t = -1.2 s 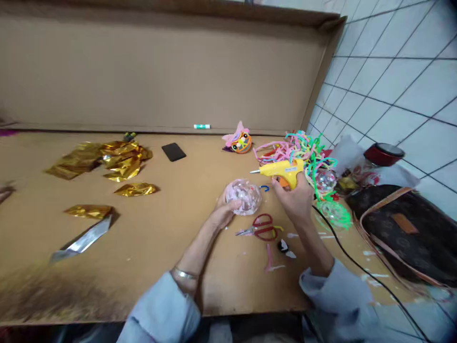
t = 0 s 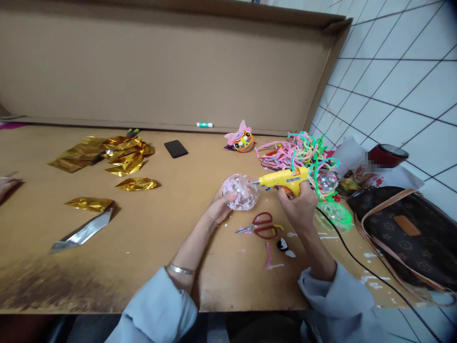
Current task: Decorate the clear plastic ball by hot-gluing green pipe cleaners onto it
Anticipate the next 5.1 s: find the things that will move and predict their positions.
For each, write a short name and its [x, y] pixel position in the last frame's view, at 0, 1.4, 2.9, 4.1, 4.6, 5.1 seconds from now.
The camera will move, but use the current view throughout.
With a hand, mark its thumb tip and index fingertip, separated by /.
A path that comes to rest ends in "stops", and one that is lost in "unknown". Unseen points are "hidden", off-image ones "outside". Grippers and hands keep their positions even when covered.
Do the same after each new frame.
clear plastic ball with pale pink strands: [241, 192] [248, 192] [259, 196] [250, 193] stops
yellow hot glue gun: [287, 179] hidden hidden [275, 202] stops
left hand: [238, 195]/[240, 177] [260, 213]/[228, 167] [248, 209]/[254, 199] [240, 186]/[251, 181] stops
right hand: [282, 188]/[290, 191] [244, 207]/[255, 176] [257, 208]/[274, 189] [250, 210]/[262, 175] [251, 208]/[264, 176] [246, 210]/[265, 174]

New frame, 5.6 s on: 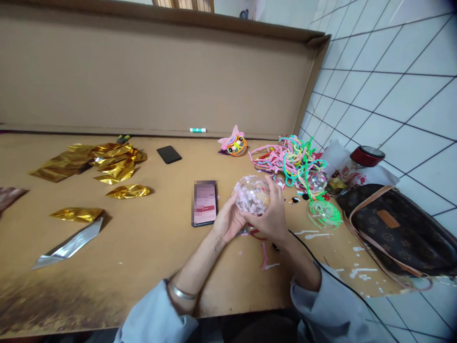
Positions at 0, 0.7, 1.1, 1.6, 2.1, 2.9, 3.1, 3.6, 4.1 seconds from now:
left hand: [240, 189]/[249, 182] [230, 185]/[244, 182] [231, 187]/[244, 183] [240, 192]/[258, 195] [243, 193]/[254, 190] [248, 214]/[239, 179] [245, 208]/[238, 179] [254, 216]/[240, 181] [252, 216]/[238, 178]
right hand: [243, 211]/[263, 175] [255, 202]/[258, 181] [257, 203]/[259, 185] [250, 207]/[269, 175] [255, 203]/[265, 184] [248, 219]/[256, 185] [244, 215]/[259, 185] [240, 217]/[259, 189] [240, 216]/[259, 192]

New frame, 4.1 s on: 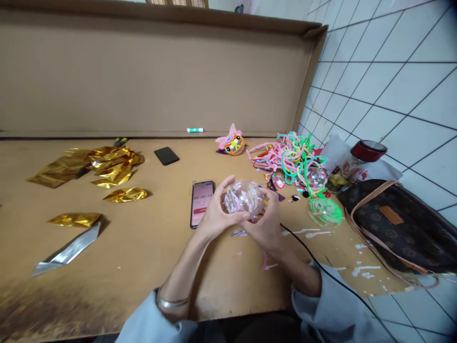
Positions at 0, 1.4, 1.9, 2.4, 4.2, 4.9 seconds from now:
clear plastic ball with pale pink strands: [243, 200] [238, 198] [234, 196] [231, 193] [227, 191] [235, 196]
yellow hot glue gun: [264, 196] [264, 196] [264, 196] [264, 196] [264, 196] [290, 181]
red-handled scissors: [243, 232] [243, 232] [243, 232] [243, 232] [267, 211] [266, 204]
left hand: [250, 216]/[235, 178] [249, 212]/[234, 181] [246, 208]/[231, 180] [243, 205]/[224, 177] [240, 200]/[221, 175] [247, 209]/[229, 177]
right hand: [238, 216]/[257, 191] [235, 221]/[250, 183] [268, 216]/[261, 200] unknown

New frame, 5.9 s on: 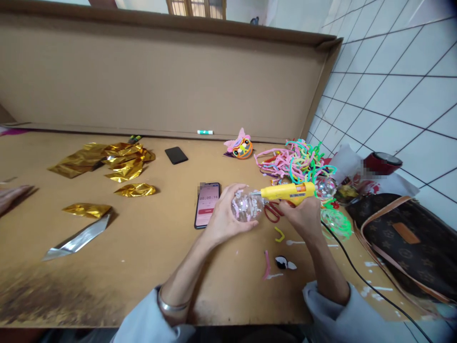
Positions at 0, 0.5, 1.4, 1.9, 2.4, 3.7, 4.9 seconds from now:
right hand: [280, 200]/[283, 202] [280, 201]/[284, 204] [279, 201]/[283, 207] [281, 201]/[283, 206] [281, 202]/[286, 209] [286, 201]/[290, 210] [284, 203]/[289, 214]

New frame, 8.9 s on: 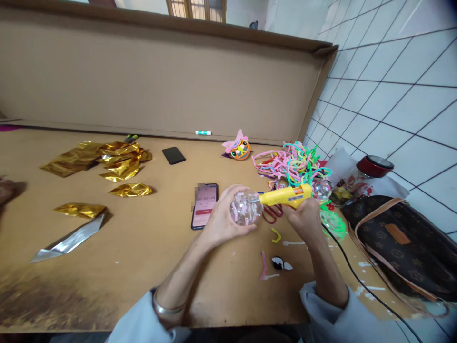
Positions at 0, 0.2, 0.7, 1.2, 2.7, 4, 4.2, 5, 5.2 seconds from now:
clear plastic ball with pale pink strands: [246, 208] [248, 210] [249, 211] [246, 208] [246, 208] [249, 208] [251, 209] [260, 210] [261, 208]
yellow hot glue gun: [289, 195] [290, 194] [291, 194] [289, 196] [297, 190] [281, 209] [281, 209] [281, 209] hidden
left hand: [253, 226]/[248, 191] [254, 228]/[250, 193] [255, 230]/[252, 193] [252, 226]/[248, 190] [254, 226]/[248, 190] [256, 224]/[247, 190] [257, 227]/[247, 191] [240, 234]/[241, 212] [212, 233]/[220, 234]
right hand: [283, 204]/[286, 212] [284, 202]/[285, 208] [284, 202]/[286, 209] [283, 205]/[287, 209] [281, 197]/[280, 192] [258, 222]/[270, 189] [241, 227]/[258, 189] [255, 218]/[268, 192] [257, 218]/[269, 192]

